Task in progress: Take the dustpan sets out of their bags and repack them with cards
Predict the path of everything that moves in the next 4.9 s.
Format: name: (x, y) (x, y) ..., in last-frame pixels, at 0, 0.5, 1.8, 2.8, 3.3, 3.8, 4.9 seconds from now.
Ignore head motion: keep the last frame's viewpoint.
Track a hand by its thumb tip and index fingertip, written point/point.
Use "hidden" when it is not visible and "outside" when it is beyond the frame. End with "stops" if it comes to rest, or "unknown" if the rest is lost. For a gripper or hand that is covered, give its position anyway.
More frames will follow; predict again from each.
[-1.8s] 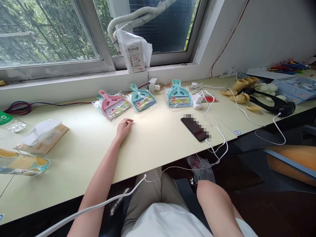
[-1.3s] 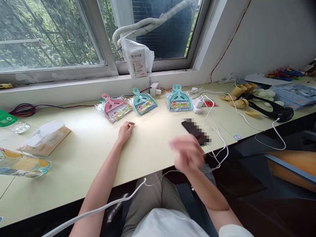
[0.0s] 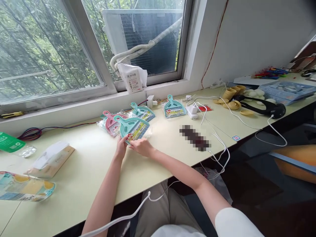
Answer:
teal dustpan: (133, 127) (132, 127) (131, 140) (135, 132) (135, 135) (132, 136) (148, 143)
teal brush with blue bristles: (133, 126) (132, 126) (131, 140) (134, 132) (135, 135) (131, 137) (144, 145)
colorful label card: (137, 132) (135, 131) (137, 140) (138, 134) (152, 139) (162, 148) (165, 129)
clear plastic bag: (134, 128) (133, 128) (117, 128) (94, 150) stops
left hand: (129, 134)/(128, 130) (123, 134)/(126, 131) (110, 132)/(107, 129) (132, 134)/(118, 129) (129, 134)/(129, 130) (122, 133)/(123, 131) (139, 135)/(142, 135)
right hand: (131, 145)/(133, 145) (143, 130)/(144, 130) (140, 139)/(138, 135) (143, 130)/(142, 130) (159, 124)/(157, 124) (154, 147)/(150, 143) (141, 135)/(143, 134)

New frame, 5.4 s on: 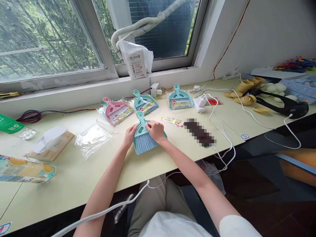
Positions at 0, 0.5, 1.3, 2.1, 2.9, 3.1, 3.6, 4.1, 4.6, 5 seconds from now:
teal dustpan: (149, 136) (138, 137) (130, 138) (146, 137) (145, 140) (145, 134) (138, 125) (138, 125) (137, 123) (135, 123)
teal brush with blue bristles: (144, 135) (162, 123) (157, 133) (145, 137) (145, 139) (145, 132) (138, 124) (138, 125) (136, 123) (135, 122)
colorful label card: (173, 121) (173, 121) (173, 121) (173, 121) (173, 121) (173, 121) (164, 120) (165, 122) (166, 127) (161, 128)
left hand: (138, 125)/(142, 124) (130, 127)/(132, 128) (122, 127)/(123, 127) (140, 130)/(142, 127) (141, 130)/(142, 131) (139, 130)/(141, 130) (131, 124)/(132, 123) (131, 124)/(132, 122) (132, 125)/(130, 121) (133, 127)/(130, 122)
right hand: (146, 123)/(147, 128) (157, 115)/(154, 121) (158, 123)/(158, 123) (147, 125)/(148, 126) (145, 127)/(145, 127) (156, 117)/(154, 118) (161, 123)/(155, 120) (158, 123)/(158, 118) (156, 126)/(158, 123) (160, 115)/(158, 118)

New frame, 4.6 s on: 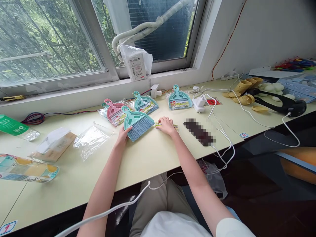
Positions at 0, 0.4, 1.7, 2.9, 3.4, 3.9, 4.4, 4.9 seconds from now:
teal dustpan: (138, 124) (136, 123) (138, 123) (145, 117) (149, 113) (143, 120) (143, 124) (144, 122)
teal brush with blue bristles: (137, 123) (136, 122) (137, 121) (144, 116) (148, 111) (142, 119) stops
colorful label card: (165, 125) (161, 125) (141, 128) (147, 121) (151, 117) (145, 123) (145, 126) (141, 127)
clear plastic bag: (92, 140) (92, 140) (92, 140) (94, 135) (116, 115) (117, 119) (112, 120) (116, 118)
left hand: (133, 126)/(131, 122) (134, 127)/(131, 123) (138, 130)/(133, 121) (109, 133)/(113, 127) (128, 129)/(130, 125) (122, 130)/(123, 127) (114, 126)/(115, 124) (124, 126)/(125, 123)
right hand: (157, 126)/(158, 123) (160, 115)/(158, 118) (150, 120)/(153, 117) (150, 121)/(152, 120) (155, 118)/(157, 117) (150, 122)/(151, 120) (151, 125)/(150, 123) (150, 124)/(149, 122)

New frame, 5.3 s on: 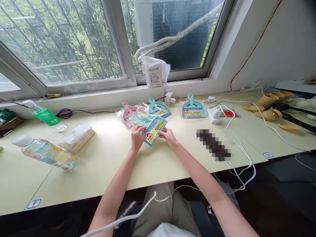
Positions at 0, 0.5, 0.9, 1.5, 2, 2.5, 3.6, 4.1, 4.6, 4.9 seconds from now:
teal dustpan: (153, 128) (153, 125) (155, 124) (155, 124) (153, 125) (153, 123) (154, 124) (156, 123) (147, 128) (152, 123)
teal brush with blue bristles: (152, 127) (152, 123) (155, 123) (154, 123) (153, 123) (153, 122) (153, 123) (155, 121) (146, 127) (151, 122)
clear plastic bag: (140, 119) (141, 115) (145, 116) (148, 115) (149, 116) (150, 116) (153, 121) (155, 122) (148, 129) (154, 124)
left hand: (145, 129)/(147, 127) (141, 125)/(141, 121) (146, 128)/(147, 125) (145, 128)/(146, 123) (144, 127)/(145, 123) (145, 126)/(143, 120) (147, 129)/(151, 128) (155, 137)/(159, 131) (143, 128)/(148, 126) (151, 129)/(156, 128)

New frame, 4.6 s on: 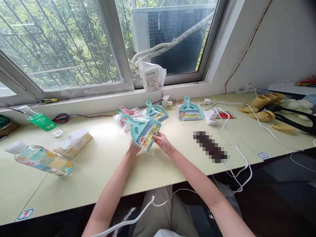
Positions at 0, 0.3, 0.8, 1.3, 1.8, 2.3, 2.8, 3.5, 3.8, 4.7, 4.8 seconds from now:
teal dustpan: (144, 132) (150, 126) (156, 125) (147, 126) (144, 128) (153, 130) (156, 126) (154, 125) (153, 126) (134, 123) (133, 123)
teal brush with blue bristles: (143, 130) (149, 125) (155, 123) (146, 124) (144, 126) (152, 128) (156, 124) (154, 123) (153, 125) (134, 122) (132, 121)
colorful label card: (149, 136) (155, 131) (160, 130) (152, 130) (149, 131) (155, 136) (156, 132) (154, 130) (153, 131) (137, 129) (135, 129)
clear plastic bag: (145, 133) (151, 128) (156, 126) (147, 127) (146, 129) (153, 131) (156, 127) (154, 126) (153, 127) (135, 125) (133, 124)
left hand: (140, 132)/(146, 130) (148, 132)/(154, 132) (151, 132)/(151, 130) (142, 132)/(141, 130) (138, 132)/(139, 129) (147, 136)/(147, 132) (151, 142)/(147, 126) (145, 132)/(145, 131) (145, 133)/(139, 126) (128, 131)/(127, 132) (126, 131)/(125, 131)
right hand: (153, 135)/(152, 132) (156, 131)/(156, 129) (159, 130)/(161, 128) (163, 129)/(161, 127) (158, 137)/(155, 126) (161, 129)/(162, 123) (165, 128)/(169, 119) (162, 127)/(167, 119) (160, 130)/(165, 119) (173, 128)/(173, 123) (175, 129)/(175, 123)

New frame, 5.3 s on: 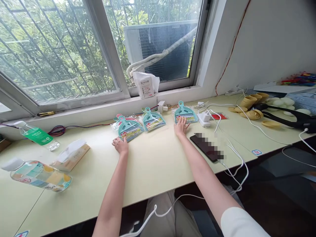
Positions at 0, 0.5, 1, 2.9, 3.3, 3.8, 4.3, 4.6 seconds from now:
teal dustpan: (185, 114) (185, 113) (150, 123) (151, 133) (149, 139) (159, 145) (149, 144) (147, 148)
teal brush with blue bristles: (185, 113) (184, 113) (149, 123) (150, 132) (148, 138) (154, 146) (164, 143) (169, 142)
colorful label card: (188, 119) (189, 118) (154, 127) (156, 136) (172, 127) (183, 127) stops
clear plastic bag: (185, 115) (185, 115) (151, 125) (106, 151) stops
left hand: (125, 137)/(120, 136) (138, 135)/(135, 129) (141, 132)/(140, 128) unknown
right hand: (176, 123)/(179, 118) (179, 121)/(178, 119) (149, 142)/(146, 140) (160, 133)/(160, 131) (176, 125)/(171, 129) (155, 138)/(155, 140) unknown

